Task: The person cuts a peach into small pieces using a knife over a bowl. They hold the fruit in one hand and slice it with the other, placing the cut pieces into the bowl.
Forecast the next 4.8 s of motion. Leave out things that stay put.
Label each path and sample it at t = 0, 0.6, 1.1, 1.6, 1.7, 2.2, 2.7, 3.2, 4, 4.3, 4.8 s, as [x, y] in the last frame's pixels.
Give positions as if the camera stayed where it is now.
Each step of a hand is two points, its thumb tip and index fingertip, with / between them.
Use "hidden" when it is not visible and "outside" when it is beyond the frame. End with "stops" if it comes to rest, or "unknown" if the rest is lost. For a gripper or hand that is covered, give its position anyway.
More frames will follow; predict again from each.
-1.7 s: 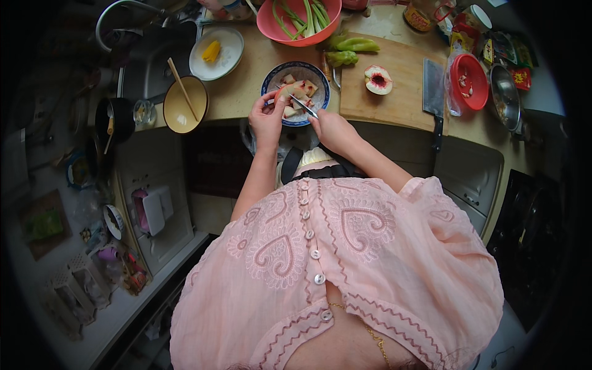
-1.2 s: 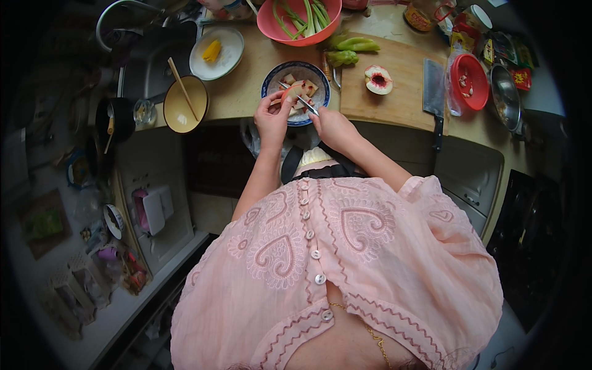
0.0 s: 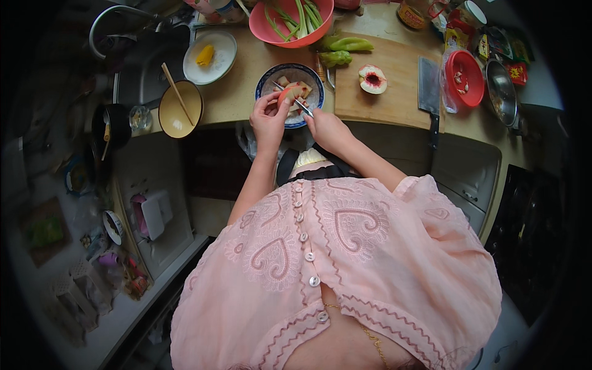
small kitchen knife: [300, 105] [301, 101] [304, 99] [297, 90] [296, 90] [298, 90] [298, 90] [298, 92] [294, 101] stops
peach wedge: [290, 94] [293, 92] [272, 94] [284, 95] [285, 95] [292, 96] [292, 101] [292, 101] [279, 98] stops
left hand: [286, 100]/[280, 94] [289, 100]/[282, 92] [269, 96]/[266, 91] [280, 102]/[281, 92] [284, 104]/[283, 92] [292, 106]/[287, 95] [291, 106]/[289, 96] [292, 107]/[287, 98] [278, 98]/[272, 94] stops
right hand: [306, 118]/[314, 120] [306, 116]/[315, 117] [310, 114]/[319, 116] [302, 108]/[308, 101] [300, 109]/[306, 100] [304, 108]/[306, 100] [303, 107]/[307, 100] [304, 108]/[307, 100] [305, 117]/[314, 115] [307, 117]/[316, 117] [307, 117]/[318, 119]

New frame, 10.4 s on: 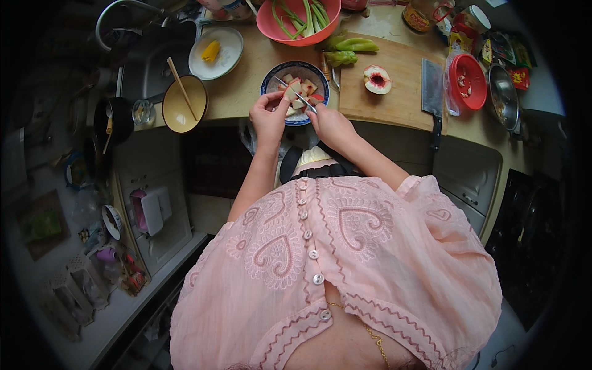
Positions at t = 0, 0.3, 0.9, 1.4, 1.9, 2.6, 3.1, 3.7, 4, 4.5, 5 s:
small kitchen knife: [302, 98] [302, 98] [303, 97] [304, 96] [305, 98] [306, 100] [308, 97] [316, 96] [321, 95] [367, 91] [394, 90]
peach wedge: [292, 91] [293, 90] [292, 89] [295, 89] [291, 92] [286, 92] [283, 93] [282, 84] stops
left hand: [284, 96]/[282, 94] [285, 96]/[282, 92] [286, 94]/[282, 90] [288, 94]/[283, 91] [286, 93]/[282, 90] [283, 94]/[281, 91] [278, 97]/[275, 93] [270, 92]/[268, 90] [266, 94]/[266, 97] [344, 89]/[338, 83] [370, 88]/[352, 70]

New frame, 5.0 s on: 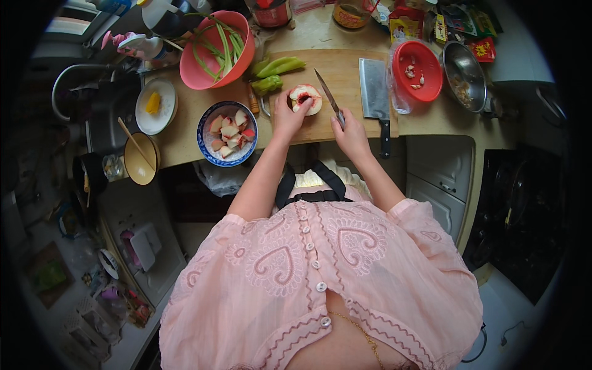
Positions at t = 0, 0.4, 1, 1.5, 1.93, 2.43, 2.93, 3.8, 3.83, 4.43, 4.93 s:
small kitchen knife: [333, 101] [320, 94] [223, 146] [207, 165] [204, 170] [203, 172] [202, 167] [200, 163] [199, 163] [200, 160] [202, 158]
peach half: [305, 100] [298, 104] [190, 168] [171, 179] [177, 183] [177, 188] [181, 182] [177, 178] stops
left hand: [310, 104]/[289, 88] [298, 106]/[289, 90] [189, 165]/[204, 142] [188, 179]/[186, 147] [187, 186]/[193, 149] [190, 191]/[192, 153] [193, 185]/[197, 151] [190, 178]/[193, 150] [189, 178]/[192, 150] [194, 173]/[190, 151] [195, 169]/[189, 150]
right hand: [332, 118]/[337, 113] [313, 110]/[315, 115] [234, 162]/[235, 166] [223, 176]/[228, 168] [220, 181]/[225, 172] [219, 182]/[226, 173] [219, 177]/[227, 167] [216, 172]/[225, 164] [216, 172]/[225, 164] [215, 169]/[224, 162] [214, 167]/[224, 160]

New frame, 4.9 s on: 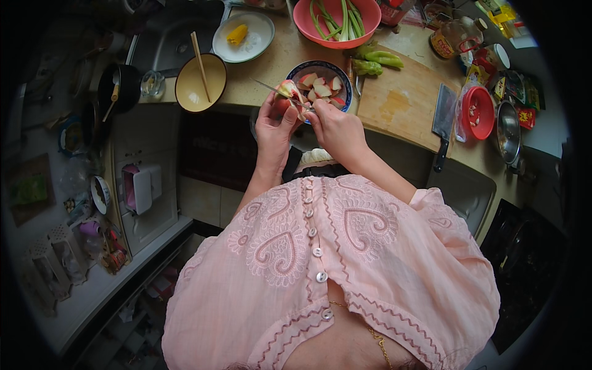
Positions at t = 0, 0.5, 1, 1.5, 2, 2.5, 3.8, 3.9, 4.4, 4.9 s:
small kitchen knife: [296, 102] [311, 87] [305, 95] [304, 95] [303, 93] [301, 93] [295, 109] [298, 112] [292, 111] [286, 121]
peach half: [288, 100] [284, 101] [288, 106] [289, 107] [291, 108] [289, 107] [288, 103] [288, 104] [289, 110] [279, 119]
left hand: [290, 108]/[281, 90] [277, 106]/[279, 89] [279, 108]/[286, 91] [279, 106]/[289, 91] [281, 106]/[292, 91] [280, 104]/[292, 91] [283, 110]/[281, 87] [282, 113]/[280, 88] [281, 117]/[280, 100] [274, 121]/[270, 110]
right hand: [308, 116]/[319, 113] [321, 107]/[324, 123] [319, 108]/[323, 130] [317, 109]/[322, 130] [316, 108]/[320, 131] [314, 108]/[318, 130] [309, 126]/[315, 122] [310, 127]/[319, 122] [307, 125]/[320, 120] [298, 132]/[310, 130]

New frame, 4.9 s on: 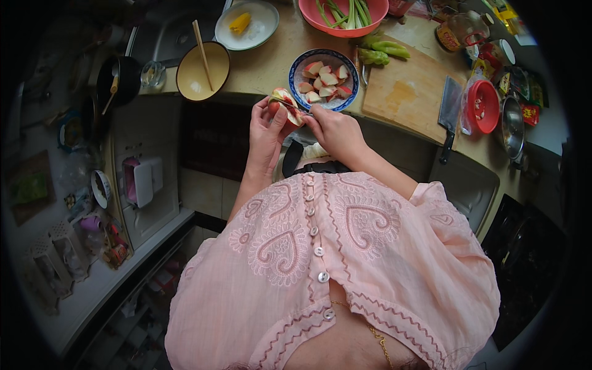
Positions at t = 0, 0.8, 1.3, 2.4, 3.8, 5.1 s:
small kitchen knife: [292, 109] [304, 100] [335, 85] [374, 83] [331, 83] [340, 82]
peach half: [285, 106] [276, 109] [291, 111] [355, 104] [315, 110] [326, 107]
left hand: [280, 109]/[275, 98] [257, 107]/[275, 97] [269, 106]/[294, 96] [302, 92]/[297, 84] [288, 102]/[287, 101] [290, 123]/[285, 123]
right hand: [304, 120]/[316, 118] [310, 117]/[318, 121] [325, 102]/[325, 101] [357, 107]/[360, 103] [319, 112]/[323, 96] [331, 111]/[336, 95]

